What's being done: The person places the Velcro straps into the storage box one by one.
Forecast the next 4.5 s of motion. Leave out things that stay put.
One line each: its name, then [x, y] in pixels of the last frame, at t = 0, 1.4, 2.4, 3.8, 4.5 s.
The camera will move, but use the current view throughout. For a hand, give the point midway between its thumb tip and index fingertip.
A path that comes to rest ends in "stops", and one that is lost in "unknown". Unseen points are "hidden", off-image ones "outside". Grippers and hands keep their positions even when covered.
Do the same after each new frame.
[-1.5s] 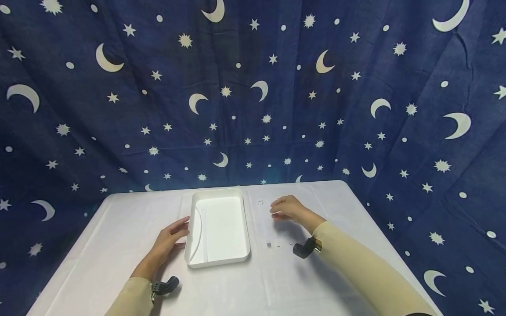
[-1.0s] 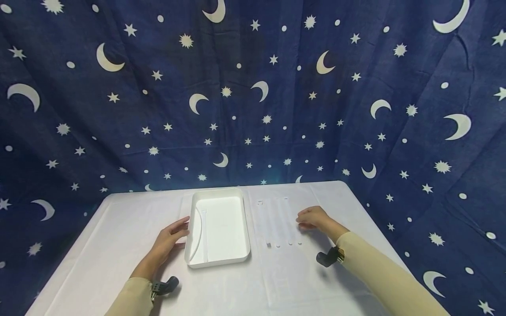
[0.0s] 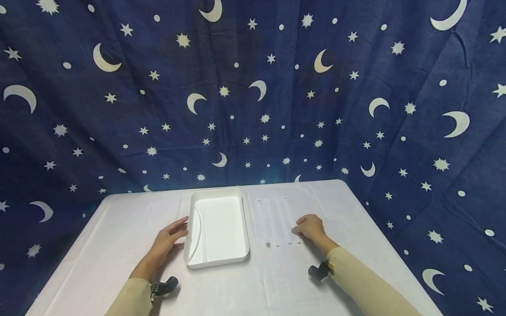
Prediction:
white Velcro strap: [292, 219] [292, 219] [290, 218] [289, 214] [283, 213]
right hand: [298, 229] [297, 230] [297, 228] [294, 226] [289, 224]

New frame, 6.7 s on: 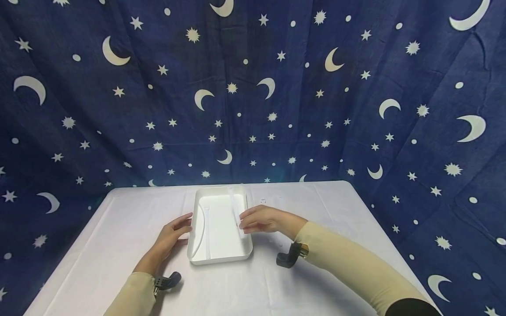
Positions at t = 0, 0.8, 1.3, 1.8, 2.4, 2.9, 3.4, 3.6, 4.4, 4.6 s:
white Velcro strap: [236, 213] [229, 219] [223, 223] [217, 226] [218, 227] [214, 229] stops
right hand: [241, 225] [231, 230] [225, 233] [219, 237] [218, 238] [216, 241] [216, 243] [216, 244] [220, 243] [225, 236]

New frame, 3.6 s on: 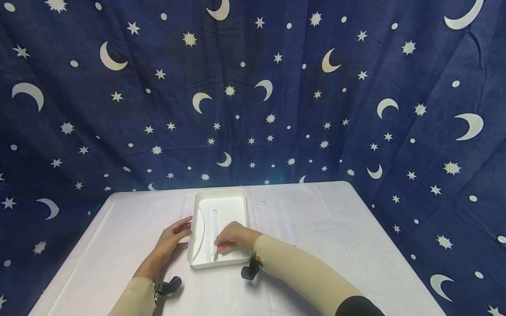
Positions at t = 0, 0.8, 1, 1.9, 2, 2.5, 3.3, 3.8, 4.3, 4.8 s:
right hand: [216, 247] [220, 245] [225, 239] [291, 218] [292, 221] [293, 232] stops

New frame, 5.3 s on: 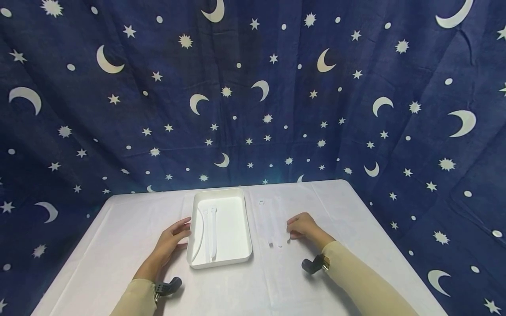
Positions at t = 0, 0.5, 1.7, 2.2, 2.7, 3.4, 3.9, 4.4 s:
white Velcro strap: [284, 219] [284, 217] [280, 209] [265, 203] [258, 206] [245, 209] [235, 217] [229, 221]
right hand: [291, 230] [291, 229] [285, 220] [272, 217] [264, 220] [250, 224] [239, 228] [232, 232]

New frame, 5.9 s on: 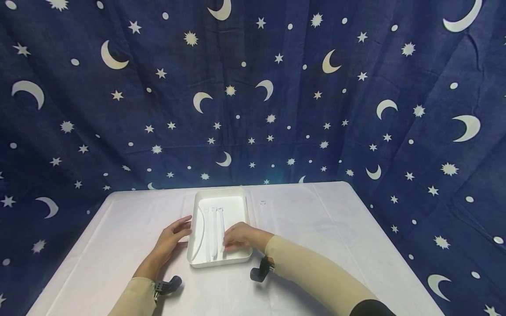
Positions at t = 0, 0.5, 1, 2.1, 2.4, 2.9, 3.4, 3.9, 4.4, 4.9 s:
right hand: [224, 244] [225, 246] [226, 246] [279, 223] [282, 230] [282, 235] stops

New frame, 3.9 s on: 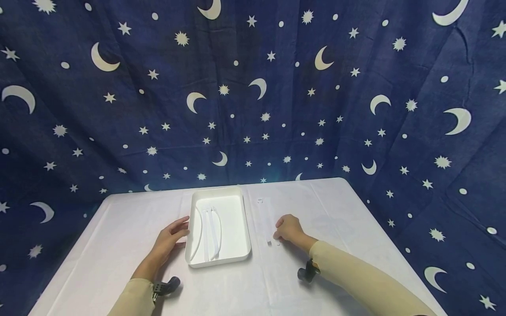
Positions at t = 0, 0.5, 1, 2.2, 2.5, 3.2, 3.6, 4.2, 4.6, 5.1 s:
white Velcro strap: [273, 221] [273, 221] [273, 221] [273, 220] [272, 219] [272, 215] [272, 212] [274, 213] [270, 214] [259, 218]
right hand: [278, 234] [278, 233] [278, 232] [277, 230] [276, 229] [277, 223] [277, 219] [278, 218] [274, 220] [264, 223]

